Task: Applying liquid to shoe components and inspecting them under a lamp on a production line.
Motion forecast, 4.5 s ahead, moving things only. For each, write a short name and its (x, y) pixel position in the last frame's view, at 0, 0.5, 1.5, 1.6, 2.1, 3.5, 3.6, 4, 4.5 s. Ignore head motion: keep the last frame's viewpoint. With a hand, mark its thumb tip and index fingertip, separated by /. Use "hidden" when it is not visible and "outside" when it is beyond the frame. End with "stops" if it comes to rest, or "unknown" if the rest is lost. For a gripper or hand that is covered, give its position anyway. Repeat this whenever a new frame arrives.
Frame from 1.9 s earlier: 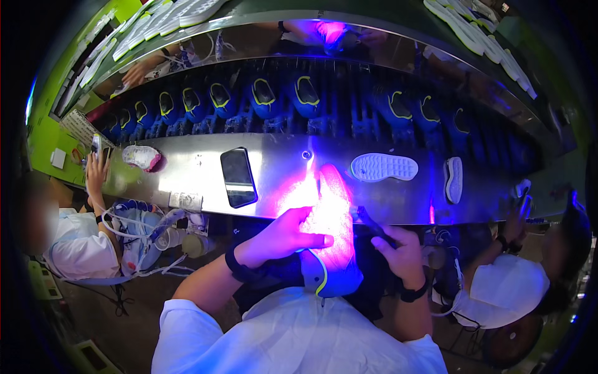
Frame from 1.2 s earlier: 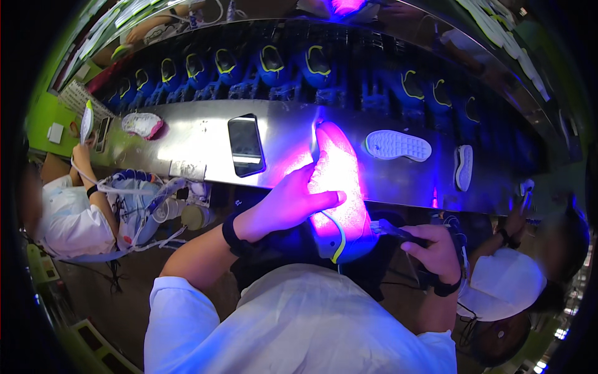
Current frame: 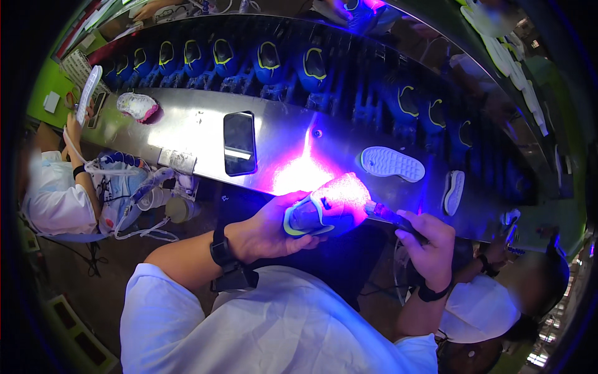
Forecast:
blue shoe upper with yellow trim: (327, 206) (324, 215) (324, 164) (329, 145) (330, 81) (312, 69) stops
blue shoe upper with yellow trim: (434, 117) (434, 117) (434, 117) (434, 117) (434, 117) (425, 100) (433, 102) (390, 144) (298, 206)
black applicator brush with hose: (396, 221) (367, 230) (417, 189) (425, 174) (413, 168) (428, 170) (430, 172) (429, 175) (373, 211)
left hand: (303, 190)/(330, 212) (289, 204)/(325, 229) (360, 179)/(352, 129) (370, 129)/(349, 104) (368, 52)/(364, 43) (432, 86)/(420, 81) (435, 86)/(425, 85) (396, 128)/(394, 131) (317, 238)/(307, 184)
right hand: (396, 235)/(400, 211) (364, 242)/(368, 223) (409, 213)/(412, 198) (415, 197)/(417, 185) (409, 186)/(413, 174) (418, 184)/(422, 175) (419, 185)/(423, 176) (418, 193)/(421, 182) (370, 227)/(375, 213)

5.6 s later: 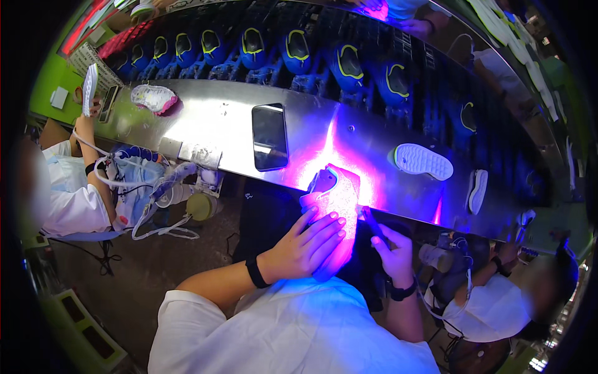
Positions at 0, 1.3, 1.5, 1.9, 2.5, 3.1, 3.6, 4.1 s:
blue shoe upper with yellow trim: (334, 213) (389, 217) (402, 209) (401, 181) (380, 185) (386, 236) (398, 226) (382, 218)
black applicator brush with hose: (374, 227) (415, 266) (432, 255) (445, 220) (440, 195) (433, 226) (429, 225) (424, 259)
left hand: (327, 255)/(339, 234) (401, 247)/(409, 208) (416, 235)/(420, 192) (419, 207)/(417, 159) (362, 210)/(383, 149) (383, 272)/(383, 201) (409, 232)/(393, 193) (390, 221)/(387, 185)
right hand: (372, 241)/(375, 227) (409, 282)/(409, 268) (424, 268)/(432, 255) (441, 235)/(448, 220) (433, 212)/(435, 196) (431, 245)/(434, 226) (425, 241)/(428, 226) (422, 273)/(422, 258)

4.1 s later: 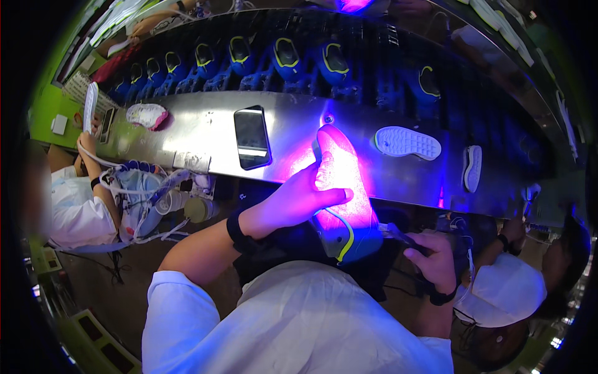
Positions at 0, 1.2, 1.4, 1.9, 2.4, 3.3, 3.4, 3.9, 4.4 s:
blue shoe upper with yellow trim: (344, 196) (350, 197) (349, 198) (349, 204) (323, 155) (336, 65) (340, 67) (332, 65) (332, 65)
black applicator brush with hose: (404, 238) (404, 196) (396, 200) (390, 183) (386, 207) (427, 151) (429, 153) (427, 147) (413, 165)
left hand: (349, 197)/(348, 164) (312, 180)/(339, 201) (311, 185)/(345, 211) (308, 200)/(332, 188) (328, 197)/(321, 120) (382, 37)/(366, 26) (388, 38)/(370, 30) (321, 144)/(327, 143) (356, 217)/(362, 220)
right hand: (403, 254)/(402, 237) (404, 211)/(405, 186) (393, 212)/(393, 189) (382, 207)/(388, 187) (391, 225)/(395, 207) (430, 166)/(432, 153) (431, 167)/(434, 154) (426, 162)/(430, 153) (367, 223)/(361, 207)

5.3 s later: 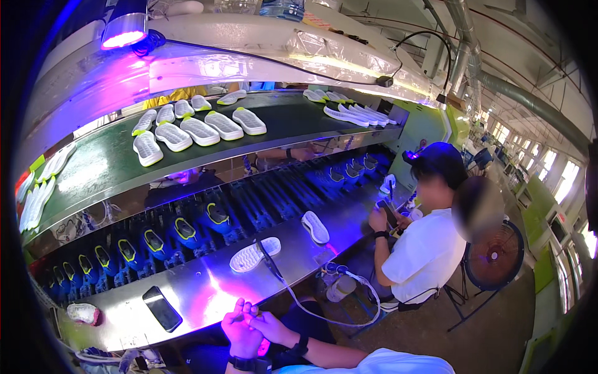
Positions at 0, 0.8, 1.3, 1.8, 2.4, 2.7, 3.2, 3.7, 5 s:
left hand: (232, 310)/(241, 301) (242, 332)/(253, 319) (260, 340)/(276, 335) (248, 331)/(260, 317) (247, 331)/(240, 337) (220, 333)/(220, 340) (193, 344)/(196, 348) (200, 338)/(201, 345) (174, 334)/(182, 345)
right hand: (247, 320)/(245, 320) (257, 337)/(255, 328) (264, 339)/(260, 327) (268, 329)/(265, 315) (281, 326)/(295, 324) (265, 339)/(277, 335) outside/(238, 373) (245, 361)/(247, 363) (259, 357)/(266, 358)

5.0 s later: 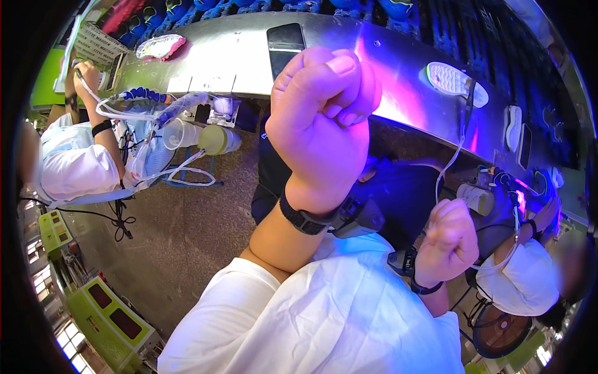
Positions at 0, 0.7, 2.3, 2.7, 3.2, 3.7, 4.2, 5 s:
left hand: (325, 64)/(316, 103) (363, 67)/(340, 104) (468, 243)/(487, 208) (470, 240)/(484, 224) (476, 230)/(486, 224) (477, 215)/(477, 212) (435, 89)/(419, 95) (423, 92)/(417, 84)
right hand: (443, 233)/(433, 231) (389, 227)/(395, 222) (574, 194)/(559, 197) (579, 203)/(566, 201) (587, 219)/(574, 217) (547, 163)/(538, 168) (419, 98)/(423, 85) (416, 96)/(416, 82)

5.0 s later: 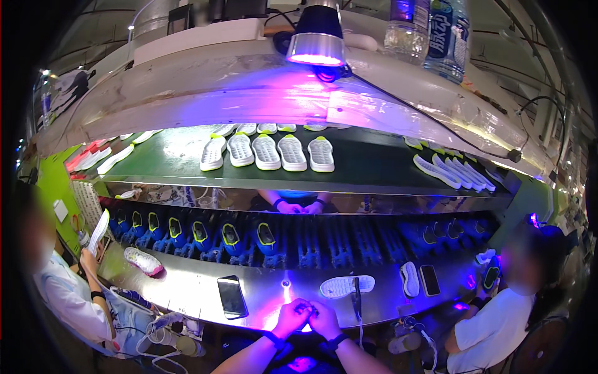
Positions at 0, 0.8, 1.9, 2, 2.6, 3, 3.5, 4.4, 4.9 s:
left hand: (310, 308)/(308, 304) (318, 312)/(317, 296) (309, 302)/(309, 296) (309, 303)/(309, 296) (311, 308)/(311, 299) stops

